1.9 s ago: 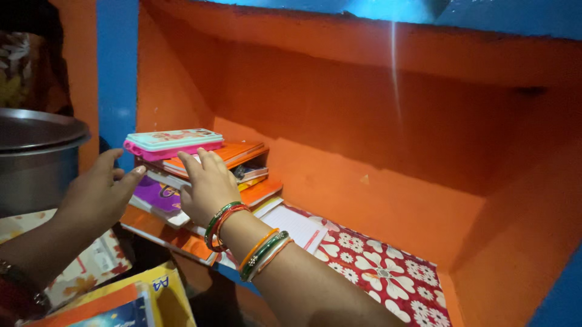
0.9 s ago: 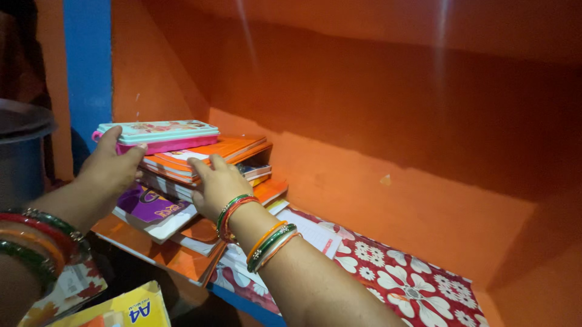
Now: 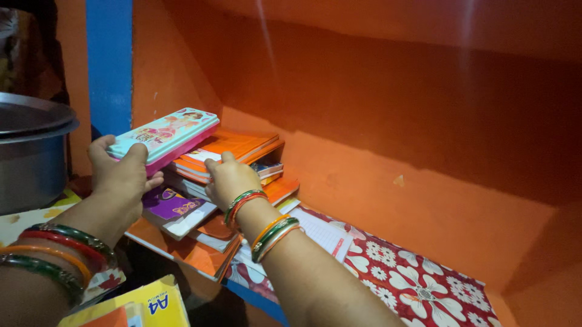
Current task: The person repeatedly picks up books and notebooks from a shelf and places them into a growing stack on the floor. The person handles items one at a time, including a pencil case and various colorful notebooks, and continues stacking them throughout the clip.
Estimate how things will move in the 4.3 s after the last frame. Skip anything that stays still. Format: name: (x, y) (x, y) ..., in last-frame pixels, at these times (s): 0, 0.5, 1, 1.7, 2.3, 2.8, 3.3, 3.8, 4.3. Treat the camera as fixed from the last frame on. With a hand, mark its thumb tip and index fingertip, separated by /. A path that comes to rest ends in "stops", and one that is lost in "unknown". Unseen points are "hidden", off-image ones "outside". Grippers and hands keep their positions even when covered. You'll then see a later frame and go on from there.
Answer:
mint and pink pencil case: (166, 137) (177, 145) (173, 143) (177, 146) (186, 150) (168, 155) (63, 193) hidden hidden
bunch of orange notebooks: (227, 151) (238, 161) (234, 162) (220, 161) (226, 168) (217, 169) (107, 226) hidden hidden
left hand: (144, 150)/(114, 139) (142, 141)/(140, 149) (152, 140)/(139, 141) (158, 151)/(147, 148) (156, 150)/(144, 154) (123, 156)/(121, 163) outside unknown
right hand: (212, 185)/(210, 168) (221, 200)/(218, 174) (219, 164)/(223, 179) (217, 164)/(222, 171) (223, 170)/(219, 174) (220, 180)/(224, 166) (157, 243)/(171, 205) unknown

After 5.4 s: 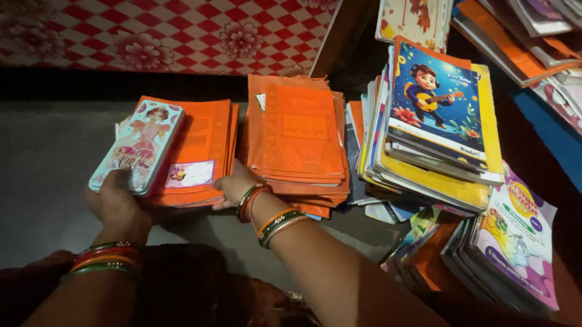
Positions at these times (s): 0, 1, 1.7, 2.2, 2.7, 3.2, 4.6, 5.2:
mint and pink pencil case: (139, 147) (163, 137) (163, 137) hidden hidden hidden hidden hidden
bunch of orange notebooks: (191, 150) (203, 150) (222, 127) hidden hidden hidden hidden hidden
left hand: (124, 170)/(110, 168) (161, 160)/(102, 162) (299, 99)/(284, 88) (458, 45)/(446, 26) (557, 13)/outside (563, 36)/(549, 10) (576, 71)/outside outside
right hand: (213, 184)/(218, 162) (215, 193)/(220, 160) (337, 136)/(342, 97) (515, 96)/(536, 45) outside outside (581, 82)/outside outside

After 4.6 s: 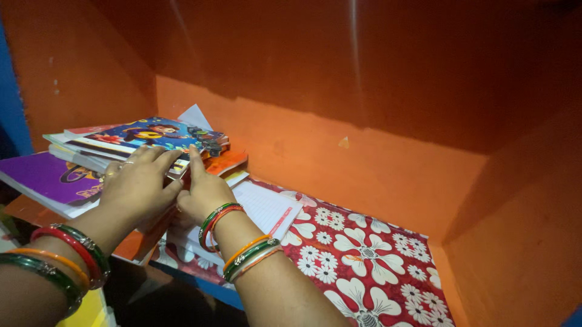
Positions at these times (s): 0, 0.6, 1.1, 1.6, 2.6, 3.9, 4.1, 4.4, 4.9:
blue notebook with cartoon guitarist: (150, 136) (162, 138) (181, 163) (181, 188) (177, 228) (212, 234) (234, 245) (260, 285) (256, 264)
strip of small paint pots: (206, 141) (206, 141) (243, 169) (253, 205) (309, 253) outside outside outside outside
left hand: (179, 185)/(176, 149) (162, 162)/(163, 154) (169, 218)/(180, 188) (108, 189)/(91, 164) (111, 232)/(127, 221) (138, 319)/(156, 266) (144, 314)/(168, 266) (189, 305)/(203, 293) (216, 287)/(194, 255)
right hand: (187, 196)/(200, 147) (197, 185)/(209, 166) (214, 165)/(198, 175) (215, 193)/(204, 192) (239, 224)/(254, 210) (339, 295)/(347, 273) (347, 294)/(354, 277) (346, 294)/(355, 277) (357, 260)/(352, 265)

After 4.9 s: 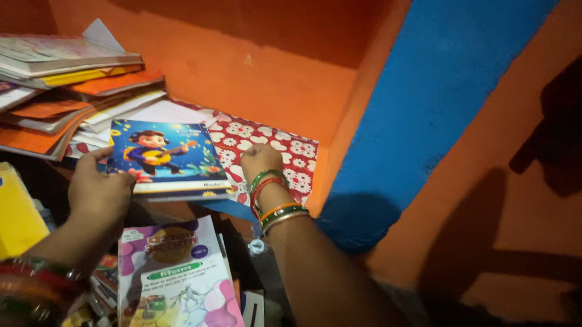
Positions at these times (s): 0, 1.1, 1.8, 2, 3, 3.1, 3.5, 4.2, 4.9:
blue notebook with cartoon guitarist: (167, 159) (187, 155) (187, 155) (187, 155) (169, 161) (167, 165) (131, 176) outside hidden
strip of small paint pots: (254, 227) (267, 207) (225, 175) (211, 164) (186, 165) (183, 167) (147, 184) outside hidden
left hand: (131, 175)/(107, 152) (271, 212)/(278, 215) (206, 177)/(218, 185) (132, 164)/(154, 173) (131, 185)/(137, 172) (124, 190)/(132, 173) (75, 221)/(85, 193) outside unknown
right hand: (249, 151)/(248, 156) (276, 151)/(275, 153) (230, 147)/(229, 145) (235, 132)/(240, 134) (225, 155)/(251, 156) (223, 156)/(248, 161) (190, 144)/(198, 163) outside unknown

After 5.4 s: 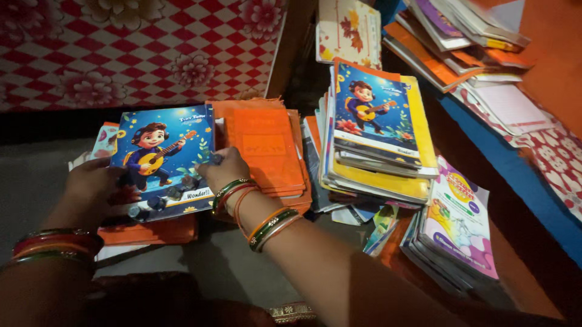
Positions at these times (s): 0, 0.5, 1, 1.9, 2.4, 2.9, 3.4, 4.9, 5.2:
mint and pink pencil case: (106, 145) (106, 145) (106, 145) (106, 145) (101, 160) (96, 166) (44, 169) outside (23, 220)
blue notebook with cartoon guitarist: (164, 163) (157, 167) (164, 168) (161, 163) (171, 164) (167, 167) (160, 168) (159, 172) (175, 157)
strip of small paint pots: (175, 193) (186, 192) (170, 167) (105, 155) (117, 168) (116, 170) (80, 174) (32, 208) (42, 223)
left hand: (123, 170)/(125, 164) (117, 172)/(111, 160) (171, 153)/(171, 168) (117, 185)/(94, 172) (129, 187)/(85, 163) (130, 204)/(106, 180) (109, 205)/(73, 181) (68, 207)/(35, 192) (99, 178)/(86, 164)
right hand: (197, 168)/(216, 159) (206, 173)/(220, 168) (190, 149)/(201, 141) (140, 200)/(152, 183) (134, 218)/(138, 196) (137, 226)/(140, 200) (133, 229)/(134, 201) (136, 224)/(134, 204) (155, 204)/(152, 182)

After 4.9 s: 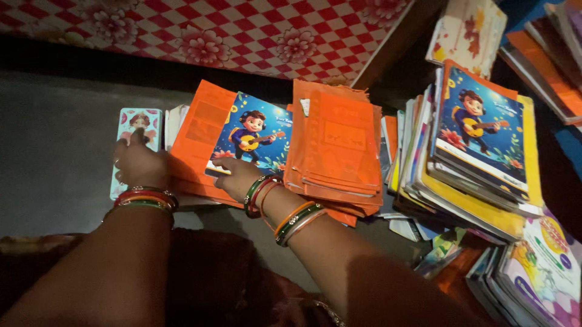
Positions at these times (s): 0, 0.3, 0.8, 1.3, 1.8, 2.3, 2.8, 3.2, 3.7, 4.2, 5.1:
mint and pink pencil case: (137, 145) (169, 161) (169, 161) hidden hidden hidden hidden hidden hidden hidden hidden
blue notebook with cartoon guitarist: (251, 138) (273, 127) (273, 127) (273, 127) hidden hidden hidden hidden hidden hidden hidden
strip of small paint pots: (138, 145) (143, 160) hidden hidden hidden hidden hidden hidden hidden hidden hidden
left hand: (162, 152)/(139, 131) (194, 131)/(185, 116) (311, 95)/(312, 81) (497, 107)/(502, 88) outside outside outside outside outside outside outside
right hand: (216, 182)/(216, 162) (239, 168)/(237, 146) (345, 130)/(348, 104) (517, 132)/(525, 98) outside outside outside outside outside outside outside

